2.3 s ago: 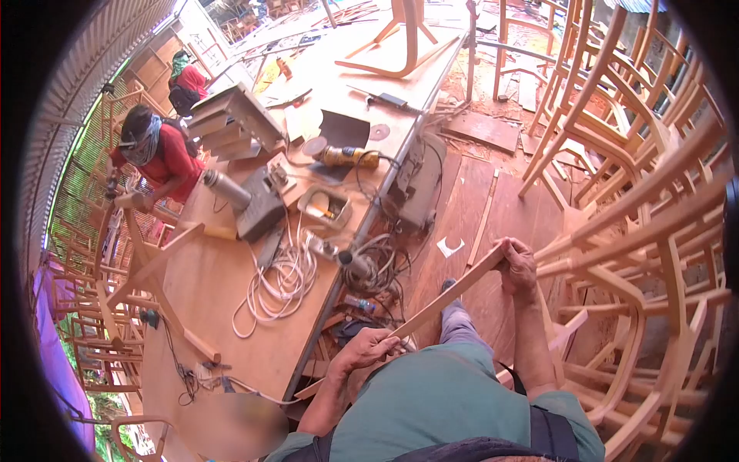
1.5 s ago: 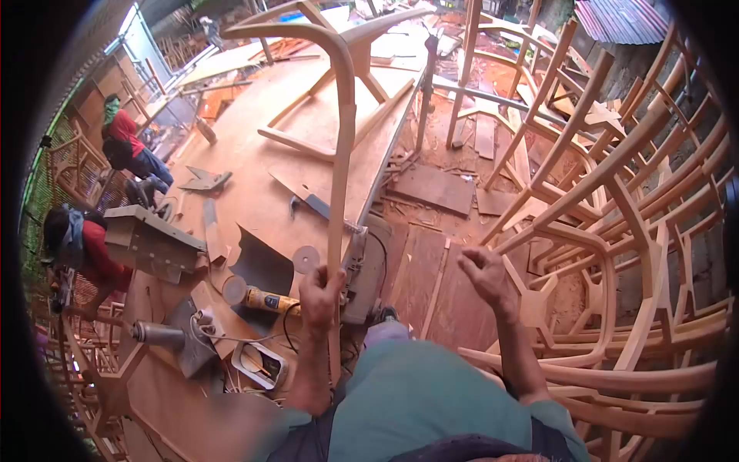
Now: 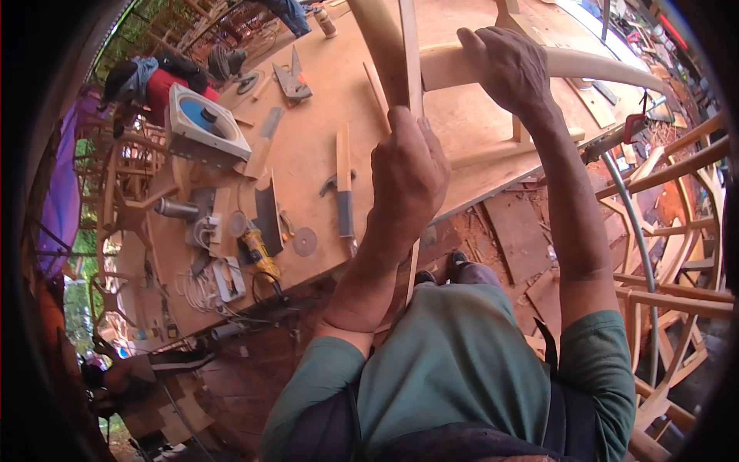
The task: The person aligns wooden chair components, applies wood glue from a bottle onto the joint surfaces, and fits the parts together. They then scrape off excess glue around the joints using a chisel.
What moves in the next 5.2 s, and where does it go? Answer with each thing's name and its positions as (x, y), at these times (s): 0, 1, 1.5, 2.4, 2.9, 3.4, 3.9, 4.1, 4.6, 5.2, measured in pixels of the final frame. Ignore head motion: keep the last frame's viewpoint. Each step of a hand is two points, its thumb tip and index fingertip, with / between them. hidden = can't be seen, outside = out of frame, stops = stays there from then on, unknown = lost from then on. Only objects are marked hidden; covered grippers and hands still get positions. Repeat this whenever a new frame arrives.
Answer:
long thin wooden strip: (416, 144) (437, 146) (427, 127) (425, 111) (438, 113) (437, 111) (441, 114) (429, 114) (425, 103) (427, 103)
left hand: (425, 122)/(413, 127) (434, 119)/(422, 125) (440, 123)/(423, 138) (440, 139)/(429, 150) (392, 65)/(374, 72) outside/(387, 11) outside/(368, 21) (376, 7)/(355, 15) (387, 37)/(388, 45) (404, 48)/(395, 51)
right hand: (459, 36)/(477, 52) (457, 40)/(478, 57) (424, 38)/(433, 41) (404, 62)/(424, 63) (438, 116)/(445, 70) (442, 116)/(466, 68) (454, 102)/(475, 79) (454, 102)/(474, 78) (440, 114)/(463, 69) (436, 116)/(463, 67)

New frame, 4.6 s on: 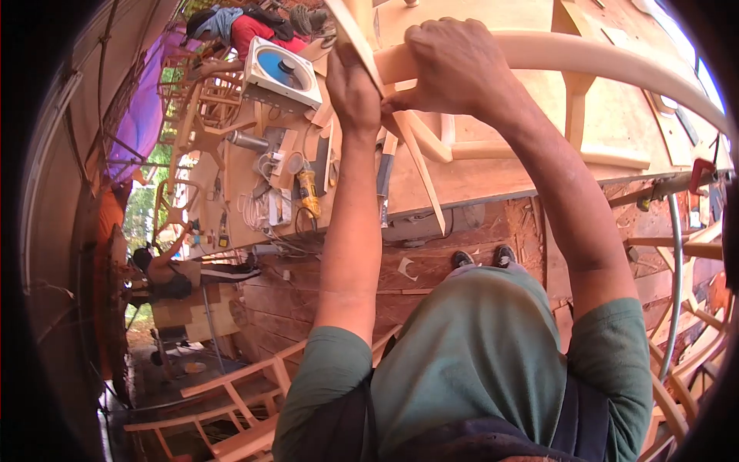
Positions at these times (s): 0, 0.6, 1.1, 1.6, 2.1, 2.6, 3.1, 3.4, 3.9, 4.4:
long thin wooden strip: (383, 95) (382, 95) (381, 90) (343, 102) stops
left hand: (339, 43)/(364, 41) (348, 52)/(366, 47) (355, 54)/(367, 48) (342, 130)/(329, 109) (130, 309)/(101, 279) (149, 307)/(134, 279) (216, 182)/(230, 173) (249, 272)/(243, 255) (223, 328)/(196, 319) (211, 363)/(174, 358)
right hand: (397, 104)/(432, 60) (393, 106)/(433, 57) (394, 105)/(432, 59) (445, 88)/outside (255, 365)/(139, 297) (208, 315)/(148, 259) (345, 73)/(334, 56) (344, 247)/(347, 213) (329, 366)/(267, 335) (380, 420)/(277, 416)

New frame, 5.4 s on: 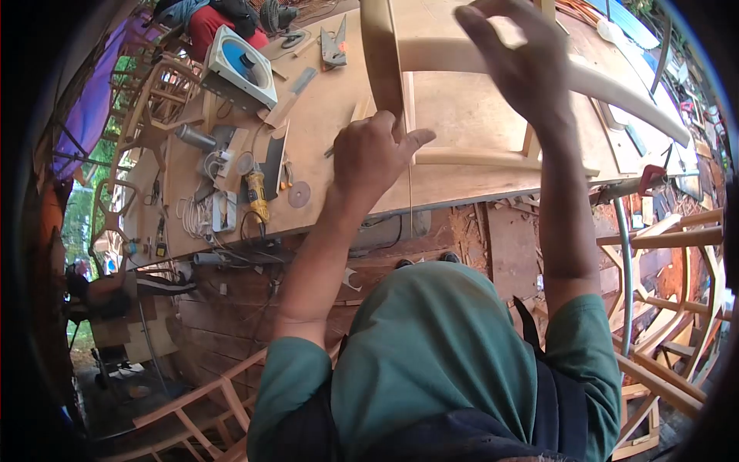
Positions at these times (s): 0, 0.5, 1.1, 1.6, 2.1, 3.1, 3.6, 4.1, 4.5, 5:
long thin wooden strip: (404, 98) (395, 122) (389, 131) (383, 144) (387, 145) (412, 163) (409, 142) (463, 166) (422, 173) (407, 164)
left hand: (428, 135)/(391, 142) (404, 130)/(390, 148) (405, 131)/(386, 156) (393, 145)/(379, 165) (399, 144)/(385, 166) (413, 182)/(397, 202) (444, 194)/(432, 199) (347, 94)/(340, 79) (377, 62)/(376, 38) (392, 43)/(393, 30)
right hand: (461, 11)/(474, 22) (446, 35)/(472, 51) (446, 34)/(469, 48) (442, 36)/(470, 53) (443, 33)/(471, 52) (441, 30)/(469, 49) (396, 132)/(416, 75) (450, 172)/(456, 133) (414, 183)/(428, 135) (405, 178)/(423, 133)

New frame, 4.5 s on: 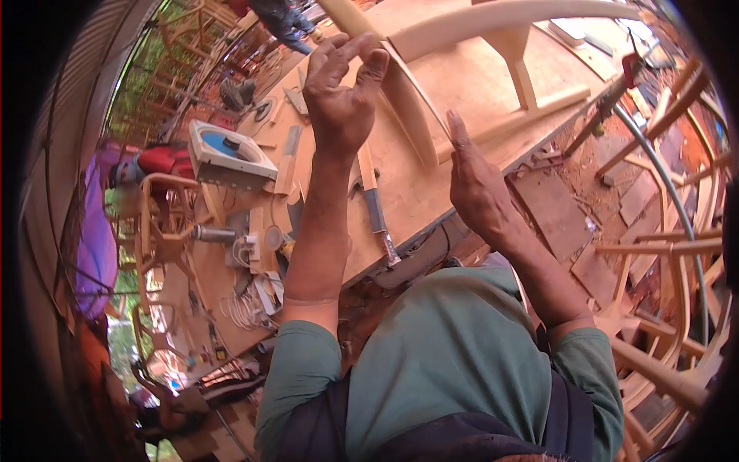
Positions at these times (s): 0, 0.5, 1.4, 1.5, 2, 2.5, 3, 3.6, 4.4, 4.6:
long thin wooden strip: (462, 156) (458, 148) (451, 135) (449, 133) (440, 129) (435, 129) (445, 138) (446, 119) (435, 116) (435, 117)
left hand: (386, 56)/(369, 40) (388, 37)/(380, 28) (418, 52)/(373, 25) (420, 51)/(371, 25) (422, 52)/(363, 29) (415, 48)/(360, 23) (347, 32)/(334, 16) (402, 43)/(393, 27) (416, 60)/(343, 25) (428, 57)/(369, 23)
right hand: (463, 164)/(456, 111) (452, 164)/(448, 113) (448, 157)/(444, 111) (447, 153)/(443, 113) (444, 148)/(440, 113) (444, 150)/(438, 115) (448, 154)/(445, 111) (441, 146)/(434, 109) (433, 135)/(427, 106) (437, 138)/(430, 110)

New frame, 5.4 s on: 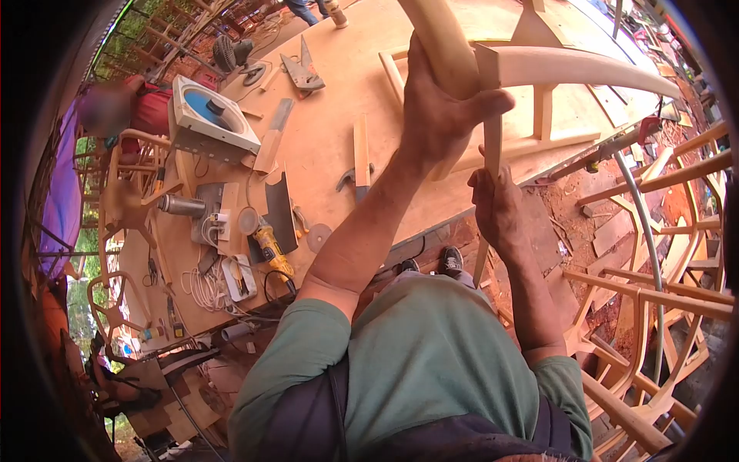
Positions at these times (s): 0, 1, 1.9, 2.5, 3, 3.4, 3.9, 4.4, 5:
long thin wooden strip: (493, 162) (482, 77) (472, 35) hidden hidden hidden outside outside outside
left hand: (515, 101)/(456, 33) outside unknown
right hand: (479, 175)/(480, 148) (493, 181)/(496, 157) (486, 171)/(486, 156) unknown

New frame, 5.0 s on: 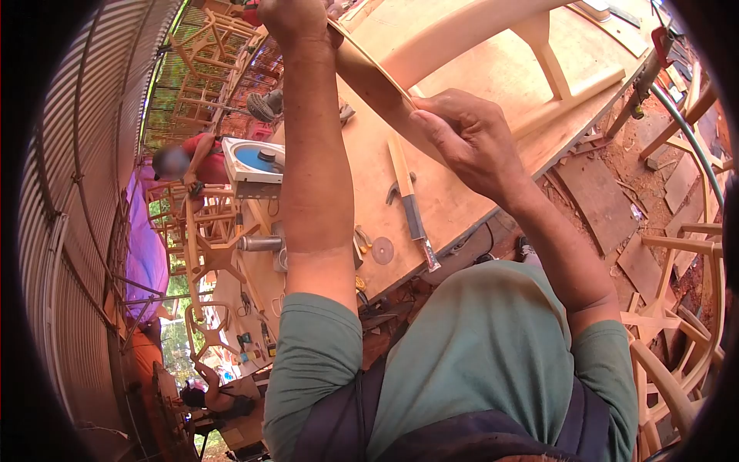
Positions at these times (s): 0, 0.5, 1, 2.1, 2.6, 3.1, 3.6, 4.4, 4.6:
right hand: (415, 114)/(411, 106) (417, 115)/(413, 108) (414, 108)/(409, 102) (402, 114)/(397, 107) (412, 110)/(415, 94) (412, 114)/(421, 110) (415, 119)/(425, 118) (408, 114)/(425, 113) (406, 115)/(421, 113)

